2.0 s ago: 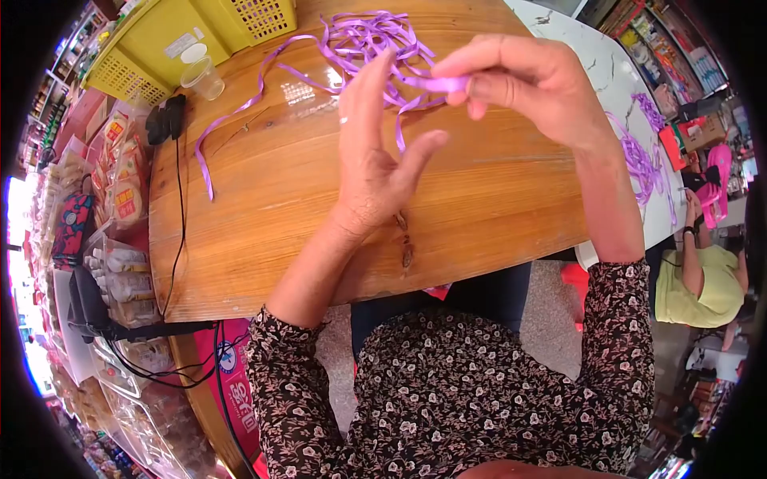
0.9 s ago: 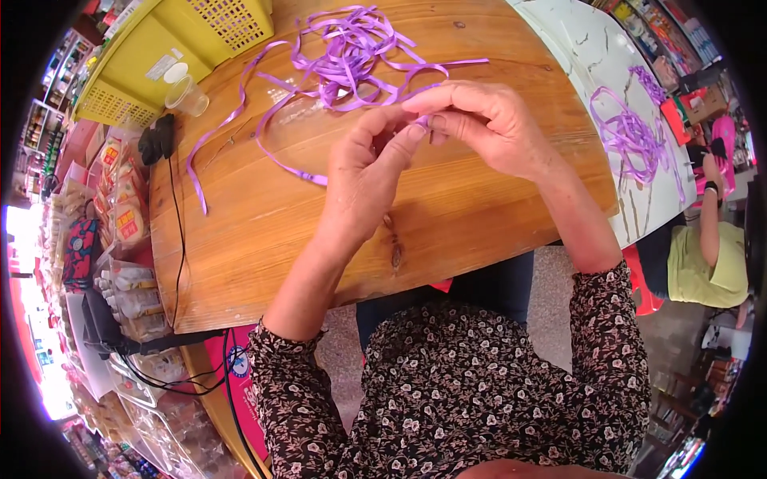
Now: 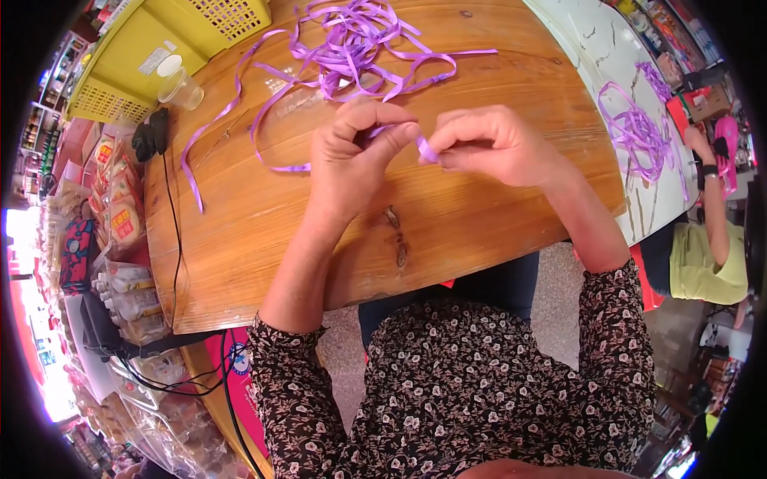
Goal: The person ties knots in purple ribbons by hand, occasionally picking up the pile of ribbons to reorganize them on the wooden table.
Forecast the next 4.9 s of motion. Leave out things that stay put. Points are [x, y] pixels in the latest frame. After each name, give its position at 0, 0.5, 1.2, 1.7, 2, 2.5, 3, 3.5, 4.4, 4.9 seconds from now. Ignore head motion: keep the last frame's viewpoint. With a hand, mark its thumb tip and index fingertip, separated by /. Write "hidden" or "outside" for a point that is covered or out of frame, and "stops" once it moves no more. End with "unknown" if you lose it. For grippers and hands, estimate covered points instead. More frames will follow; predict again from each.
purple ribbon: [424, 148] [430, 102] [409, 119] [414, 130] [420, 145] [419, 131] [426, 130] [422, 126] [424, 127] [431, 128]
left hand: [410, 127]/[409, 125] [414, 128]/[411, 113] [413, 128]/[413, 122] [413, 130]/[415, 129] [422, 144]/[422, 140] [422, 133]/[416, 132] [426, 134]/[421, 130] [418, 131]/[418, 124] [419, 140]/[416, 129] [418, 137]/[417, 132]
right hand: [443, 158]/[430, 154] [443, 119]/[419, 95] [428, 129]/[421, 115] [432, 135]/[418, 117] [450, 146]/[425, 124] [442, 130]/[433, 104] [438, 121]/[431, 125] [441, 123]/[437, 110] [443, 128]/[441, 125] [447, 122]/[441, 119]

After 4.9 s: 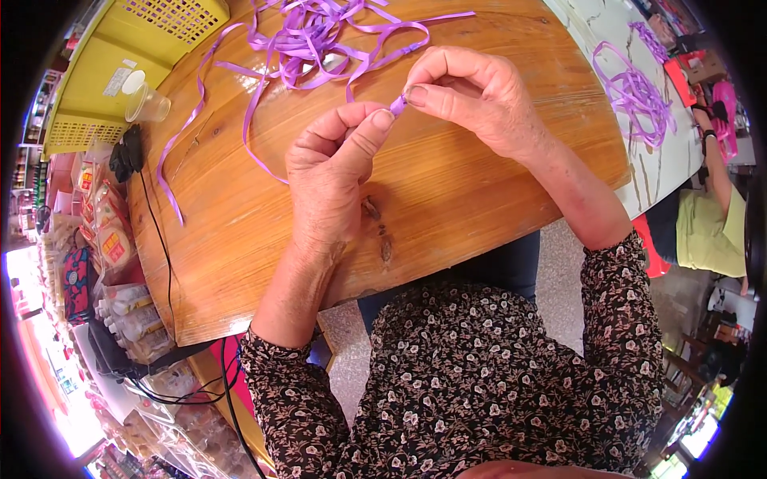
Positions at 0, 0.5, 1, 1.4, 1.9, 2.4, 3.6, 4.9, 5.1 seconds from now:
purple ribbon: [398, 107] [394, 105] [399, 120] [391, 110] [390, 107] [395, 108] [397, 93] [421, 93] [412, 91]
left hand: [384, 119]/[384, 113] [376, 115]/[376, 111] [389, 120]/[391, 114] [374, 118]/[368, 114] [366, 112]/[364, 110] [347, 118]/[360, 119] [308, 102]/[277, 64] [402, 95]/[399, 91] [393, 91]/[390, 87]
right hand: [416, 98]/[409, 95] [421, 84]/[414, 81] [412, 127]/[400, 101] [421, 108]/[419, 94] [416, 124]/[396, 76] [375, 188]/[346, 136] [447, 75]/[425, 70] [442, 87]/[427, 81] [441, 89]/[427, 78]

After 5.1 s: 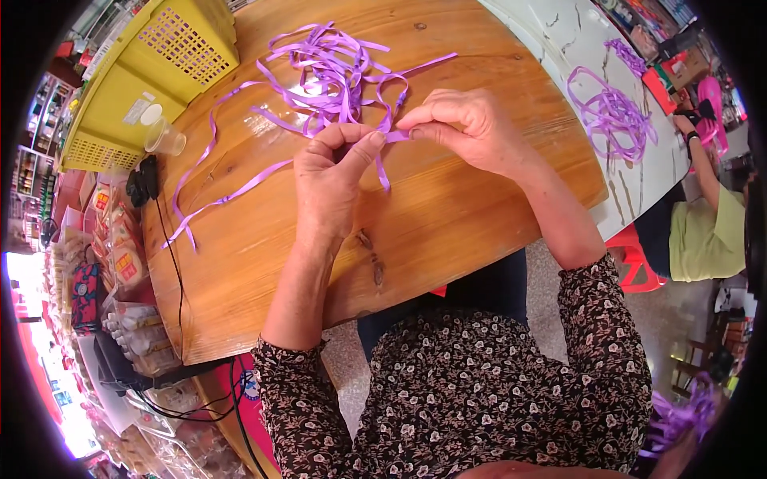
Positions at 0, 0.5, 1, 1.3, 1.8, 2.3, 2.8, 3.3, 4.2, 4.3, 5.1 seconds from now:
right hand: [420, 133]/[407, 124] [417, 150]/[405, 144] [418, 137]/[405, 143] [415, 134]/[395, 129] [404, 139]/[388, 122] [402, 142]/[396, 129] [406, 149]/[386, 133] [411, 156]/[393, 141] [408, 147]/[407, 132] [406, 145]/[405, 132] [407, 128]/[399, 133]

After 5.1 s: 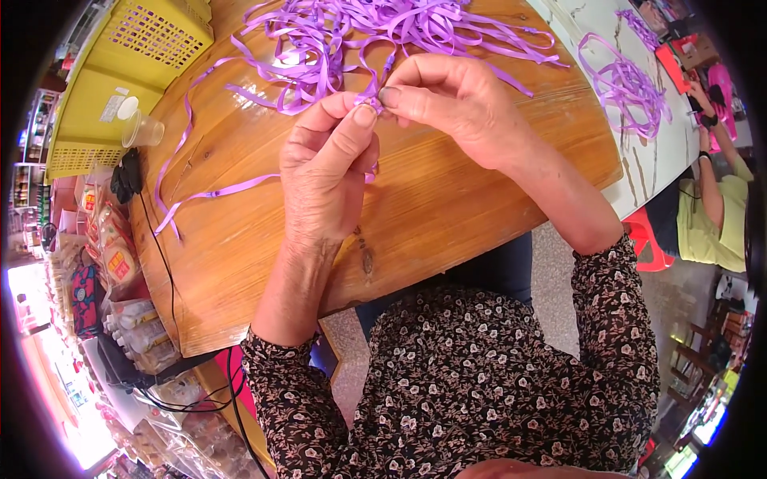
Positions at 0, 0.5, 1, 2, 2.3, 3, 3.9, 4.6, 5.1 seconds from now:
purple ribbon: [369, 104] [369, 104] [375, 107] [376, 107] [390, 105] [392, 103] [277, 152] [266, 131] [279, 132]
left hand: [363, 110]/[364, 101] [362, 110]/[365, 104] [373, 117]/[372, 106] [373, 113]/[380, 111] [385, 120]/[380, 103] [378, 116]/[378, 111] [381, 115]/[378, 117] [358, 95]/[351, 77] [213, 190]/[207, 176]
right hand: [391, 97]/[382, 103] [396, 108]/[385, 92] [401, 112]/[394, 100] [402, 113]/[400, 103] [411, 99]/[408, 90] [412, 96]/[405, 88] [419, 105]/[410, 96] [447, 35]/[441, 28] [417, 56]/[400, 35]

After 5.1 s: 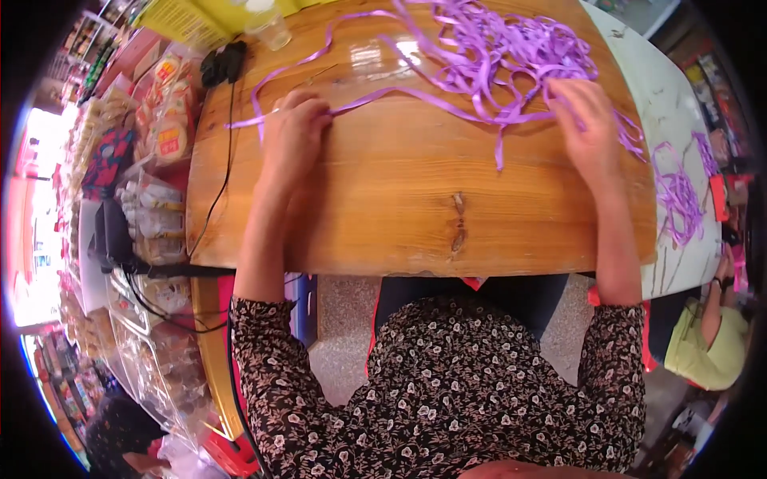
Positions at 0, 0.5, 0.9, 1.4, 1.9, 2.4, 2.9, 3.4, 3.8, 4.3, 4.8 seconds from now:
purple ribbon: [425, 98] [451, 157] [473, 178] [583, 159] [598, 165] [649, 142] [643, 226] [558, 218] [539, 203] [540, 198] [545, 174]
left hand: [322, 116]/[324, 101] [416, 166]/[427, 159] [446, 183]/[450, 175] [326, 138]/[330, 134] [229, 133]/[231, 131] [222, 73]/[238, 49] [383, 71]/[387, 47] [515, 134]/[521, 112] [520, 144]/[524, 128] [533, 172]/[538, 148] [529, 182]/[537, 162]
right hand: [557, 102]/[555, 81] [446, 181]/[423, 154] [513, 188]/[512, 171] [686, 202]/[690, 197] [699, 223]/[702, 217] [710, 216]/[709, 212] [720, 220]/[724, 198] [616, 174]/[625, 133] [575, 165]/[575, 139] [564, 178]/[576, 159] [555, 182]/[567, 166]

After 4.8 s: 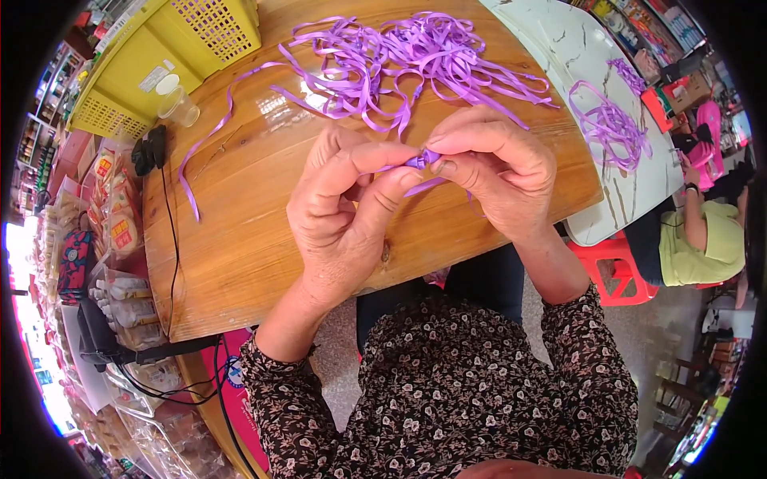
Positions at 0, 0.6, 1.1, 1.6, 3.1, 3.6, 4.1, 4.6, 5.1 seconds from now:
purple ribbon: [422, 162] [424, 169] [433, 188] [451, 225] [450, 198] [443, 185] [600, 134] [606, 120] [606, 120]
bunch of purple ribbons: [434, 50] [434, 50] [434, 50] [434, 50] [434, 50] [434, 50] [434, 50] [435, 51] [351, 54]
left hand: [409, 175]/[409, 153] [421, 179]/[418, 157] [428, 198]/[420, 178] [426, 239]/[436, 210] [453, 212]/[450, 184] [458, 195]/[448, 172] [407, 156]/[408, 139] [382, 133]/[377, 112] [319, 107]/[311, 101]
right hand: [437, 165]/[438, 145] [438, 172]/[441, 153] [451, 188]/[450, 174] [461, 231]/[462, 207] [472, 204]/[445, 173] [476, 188]/[472, 162] [652, 92]/[651, 82] [467, 61]/[473, 32] [347, 37]/[346, 26]

